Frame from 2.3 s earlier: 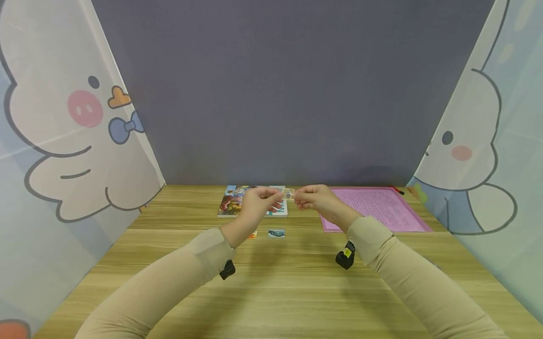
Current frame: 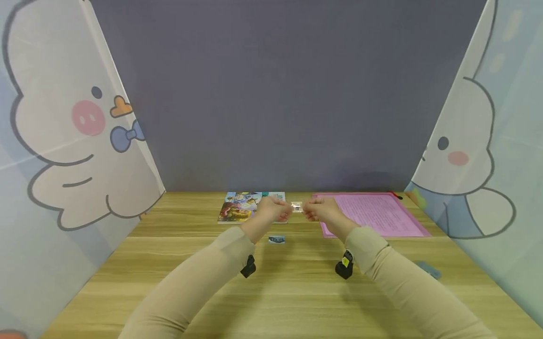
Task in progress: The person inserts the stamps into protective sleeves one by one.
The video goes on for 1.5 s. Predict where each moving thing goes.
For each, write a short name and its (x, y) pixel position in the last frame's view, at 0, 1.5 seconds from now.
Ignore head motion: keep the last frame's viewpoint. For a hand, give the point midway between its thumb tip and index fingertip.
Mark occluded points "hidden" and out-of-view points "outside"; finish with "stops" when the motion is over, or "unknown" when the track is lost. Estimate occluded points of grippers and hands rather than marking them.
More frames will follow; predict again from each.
small beige postage stamp: (297, 207) (305, 237)
left hand: (293, 211) (300, 243)
right hand: (304, 209) (313, 241)

